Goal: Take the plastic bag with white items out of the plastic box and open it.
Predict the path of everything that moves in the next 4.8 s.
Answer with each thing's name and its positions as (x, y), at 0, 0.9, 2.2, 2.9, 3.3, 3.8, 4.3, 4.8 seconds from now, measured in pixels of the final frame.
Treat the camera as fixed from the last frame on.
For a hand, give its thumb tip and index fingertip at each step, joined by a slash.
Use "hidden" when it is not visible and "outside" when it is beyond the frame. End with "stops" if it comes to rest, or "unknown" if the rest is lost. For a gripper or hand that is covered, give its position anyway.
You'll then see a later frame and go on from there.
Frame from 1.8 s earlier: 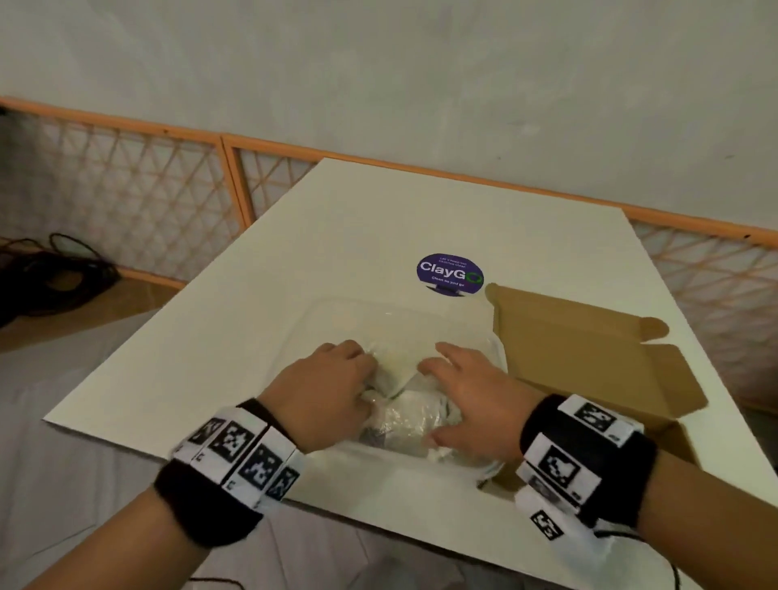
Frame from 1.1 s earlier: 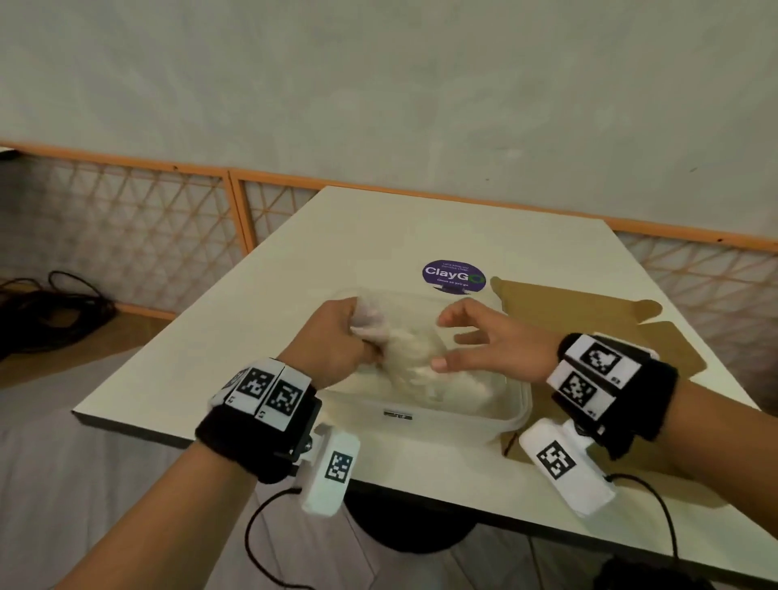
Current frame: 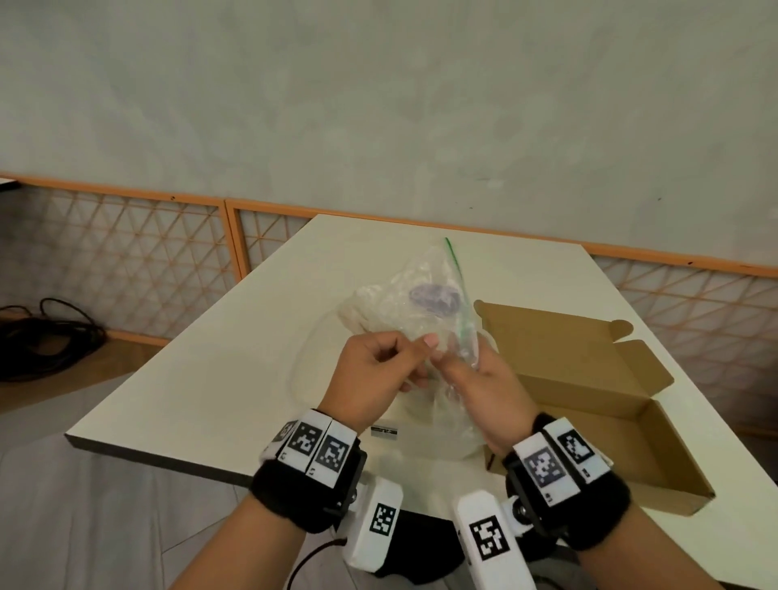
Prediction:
clear zip bag of tea bags: (419, 328) (405, 328) (408, 333) (439, 337) (416, 325) (404, 333) (402, 323) (416, 339)
left hand: (429, 339)/(423, 369) (432, 312)/(397, 336) (404, 320)/(398, 321) (456, 341)/(428, 326) (377, 295)/(385, 306) (389, 290)/(384, 300) (362, 319)/(362, 295) (357, 291)/(380, 303)
right hand: (430, 346)/(426, 336) (421, 337)/(420, 337) (430, 325)/(425, 331) (472, 301)/(472, 306) (434, 316)/(436, 298) (410, 316)/(407, 307) (430, 290)/(435, 293) (413, 304)/(416, 312)

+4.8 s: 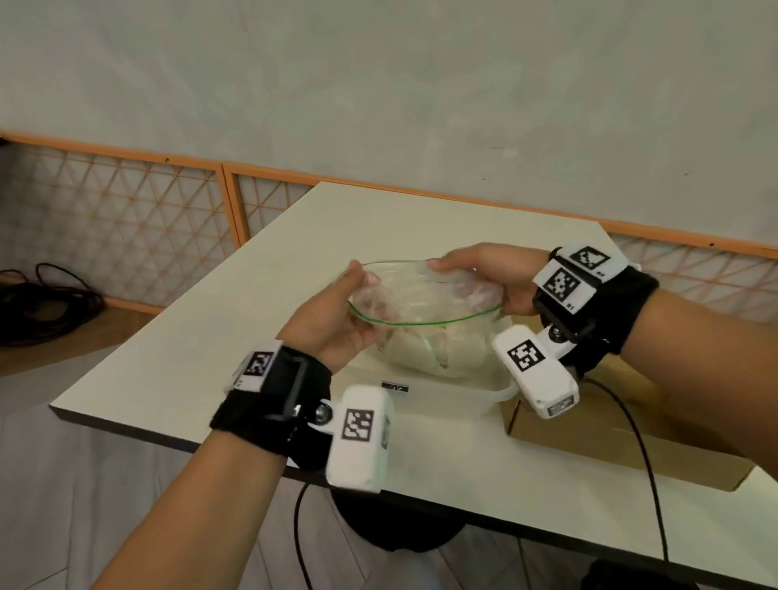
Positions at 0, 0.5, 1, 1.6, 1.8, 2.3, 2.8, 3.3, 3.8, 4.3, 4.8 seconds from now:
clear zip bag of tea bags: (428, 316) (436, 300) (462, 309) (456, 306) (451, 309) (434, 315) (438, 317) (458, 337) (460, 330) (427, 318) (428, 335)
left hand: (364, 262)/(389, 276) (406, 286)/(401, 289) (434, 278)/(431, 288) (405, 281)/(404, 291) (395, 281)/(402, 291) (403, 264)/(411, 284) (411, 288)/(417, 290) (450, 322)/(448, 315) (444, 341)/(457, 316) (398, 262)/(417, 289) (395, 308)/(380, 289)
right hand: (425, 278)/(428, 288) (480, 277)/(468, 268) (507, 264)/(498, 289) (500, 285)/(506, 289) (498, 302)/(498, 298) (470, 283)/(475, 274) (479, 311)/(467, 304) (483, 329)/(481, 301) (449, 326)/(463, 306) (428, 340)/(421, 266) (450, 364)/(427, 285)

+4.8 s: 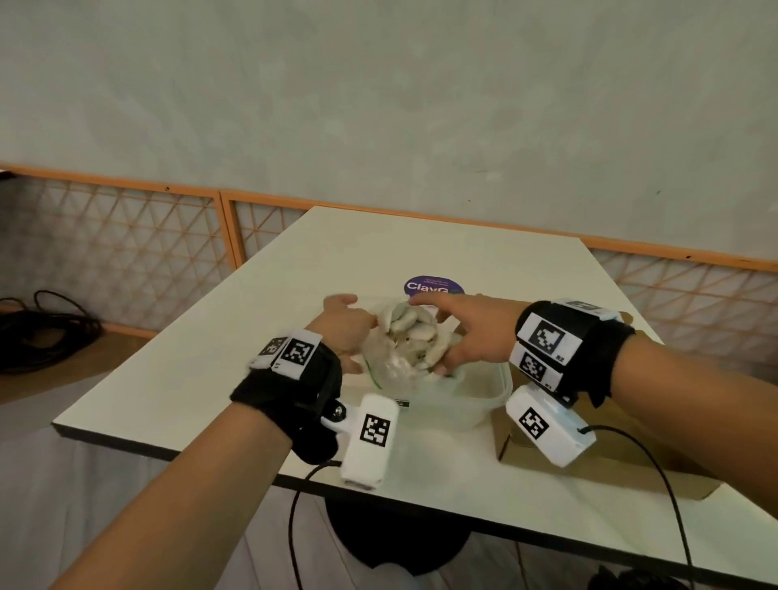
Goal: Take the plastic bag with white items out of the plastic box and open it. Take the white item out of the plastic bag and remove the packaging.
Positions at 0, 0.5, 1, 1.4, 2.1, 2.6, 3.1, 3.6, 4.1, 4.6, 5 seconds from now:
clear zip bag of tea bags: (410, 344) (404, 358) (401, 353) (391, 349) (402, 354) (409, 353) (406, 343) (403, 352) stops
bunch of white tea bags: hidden hidden hidden hidden hidden (395, 320) (408, 268) (379, 285) (357, 305) (346, 308) (348, 306)
white tea bag with string: hidden hidden hidden hidden hidden hidden hidden hidden hidden (415, 289) (387, 297)
left hand: (380, 321)/(367, 304) (368, 361)/(381, 341) (367, 339)/(378, 336) (360, 341)/(369, 335) (367, 336)/(374, 330) (367, 357)/(382, 326) (371, 363)/(378, 347) (394, 260)/(397, 271) (359, 268)/(367, 284) (341, 268)/(352, 284) (387, 299)/(383, 292)
right hand: (431, 371)/(410, 299) (421, 356)/(412, 330) (456, 386)/(441, 406) (444, 376)/(434, 382) (415, 317)/(420, 322) (398, 335)/(381, 312) (415, 280)/(411, 263) (383, 296)/(371, 272) (398, 340)/(388, 312) (409, 285)/(411, 283) (383, 272)/(377, 285)

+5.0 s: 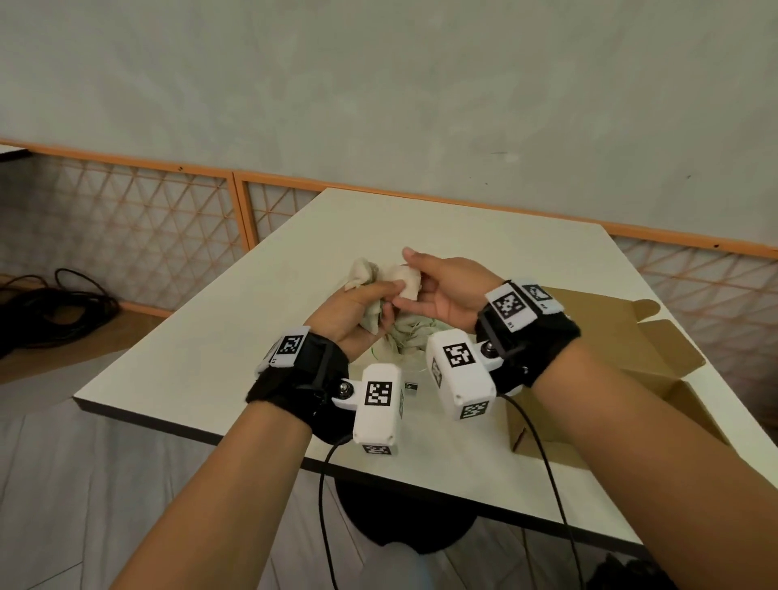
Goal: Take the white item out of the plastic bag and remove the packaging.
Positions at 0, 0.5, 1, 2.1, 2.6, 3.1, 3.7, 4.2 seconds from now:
bunch of white tea bags: (363, 290) (362, 289) (364, 287) (368, 283) (366, 263) (359, 264) (406, 278) (505, 405)
white tea bag with string: (404, 281) (393, 280) (392, 277) (401, 288) (401, 258) (386, 253) (438, 275) (533, 408)
open brown cardboard box: (608, 377) (608, 377) (608, 377) (608, 377) (608, 377) (608, 377) (655, 420) (693, 473)
left hand: (403, 282)/(400, 276) (387, 287)/(378, 285) (384, 282)/(384, 278) (398, 276)/(405, 259) (400, 252)/(403, 230) (387, 253)/(388, 227) (432, 269)/(434, 254) (538, 400)/(541, 369)
right hand: (400, 255)/(393, 268) (458, 364)/(442, 329) (443, 358)/(457, 318) (407, 329)/(392, 288) (387, 341)/(377, 295) (474, 282)/(470, 288) (519, 420)/(503, 403) (575, 501)/(542, 487)

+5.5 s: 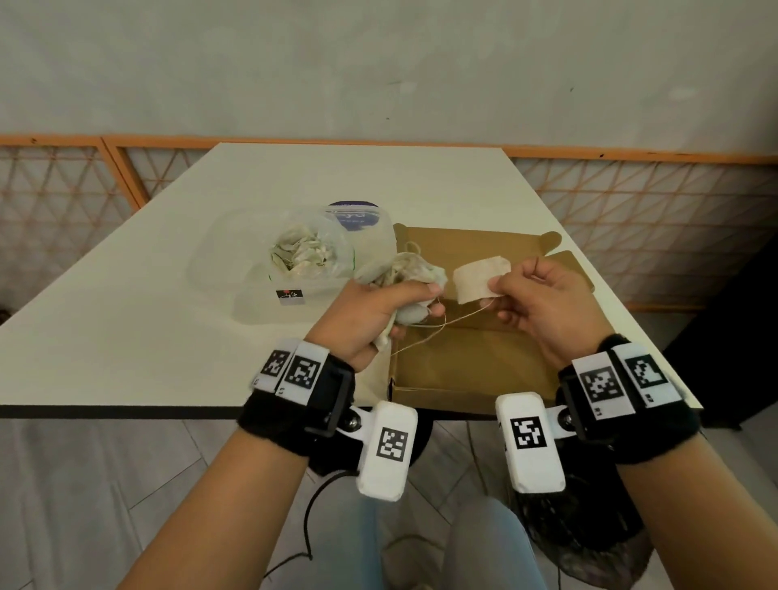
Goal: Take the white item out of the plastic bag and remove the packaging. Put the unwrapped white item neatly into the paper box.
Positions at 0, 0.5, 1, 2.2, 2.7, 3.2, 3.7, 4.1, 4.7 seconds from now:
bunch of white tea bags: (407, 290) (450, 289) (426, 269) (387, 216) (452, 264) (413, 268) (438, 292) (432, 289) (371, 302)
white tea bag with string: (480, 279) (482, 247) (497, 263) (516, 318) (503, 269) (487, 287) (481, 312) (471, 310) (445, 293)
left hand: (434, 283)/(435, 278) (463, 303)/(472, 301) (445, 263)/(444, 256) (411, 198)/(404, 200) (493, 270)/(471, 257) (435, 266)/(421, 258) (472, 307)/(464, 280) (474, 302)/(454, 272) (411, 290)/(395, 288)
right hand: (488, 278)/(508, 276) (456, 290)/(470, 242) (521, 264)/(509, 268) (513, 309)/(507, 323) (495, 273)/(484, 279) (486, 298)/(489, 266) (490, 287)/(477, 290) (470, 296)/(470, 291) (437, 273)/(437, 267)

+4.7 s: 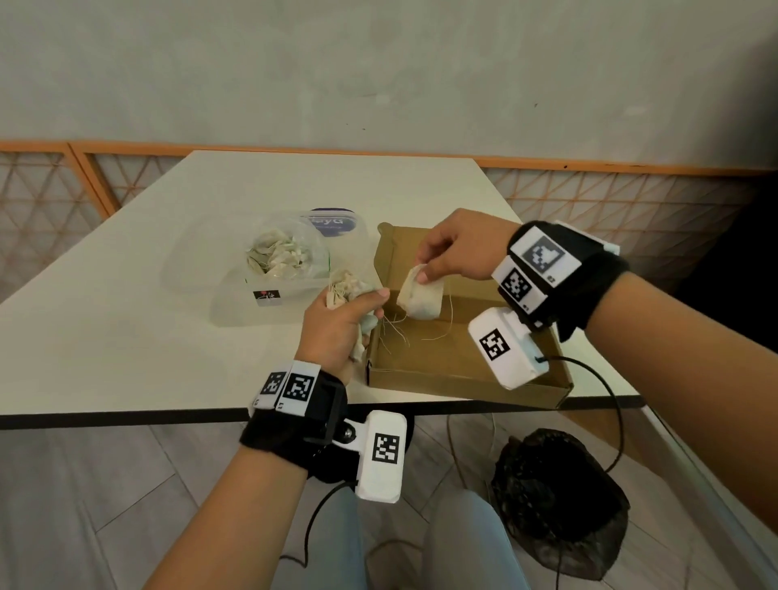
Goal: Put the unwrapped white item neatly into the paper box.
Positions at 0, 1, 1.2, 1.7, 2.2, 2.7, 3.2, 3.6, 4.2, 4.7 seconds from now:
bunch of white tea bags: (350, 303) (348, 316) (341, 317) (388, 300) (404, 296) (403, 291) (406, 286) (409, 282) (404, 277) (391, 278)
white tea bag with string: (421, 293) (403, 308) (403, 308) hidden hidden hidden hidden hidden hidden hidden
white tea bag with string: hidden hidden hidden (402, 269) (467, 296) (445, 293) (471, 278) (469, 264) (426, 335) (423, 339)
left hand: (388, 291)/(372, 289) (382, 319)/(367, 306) (374, 304)/(364, 302) (395, 239)/(429, 264) (396, 247)/(424, 277) (422, 285)/(433, 286) (432, 270)/(431, 271) (435, 263)/(437, 261) (420, 259)/(424, 260) (406, 258)/(410, 259)
right hand: (413, 274)/(413, 269) (395, 294)/(397, 280) (393, 292)/(400, 271) (395, 277)/(400, 265) (445, 286)/(438, 268) (430, 283)/(427, 276) (460, 263)/(467, 269) (465, 266)/(470, 256) (456, 293)/(451, 285) (427, 367)/(420, 354)

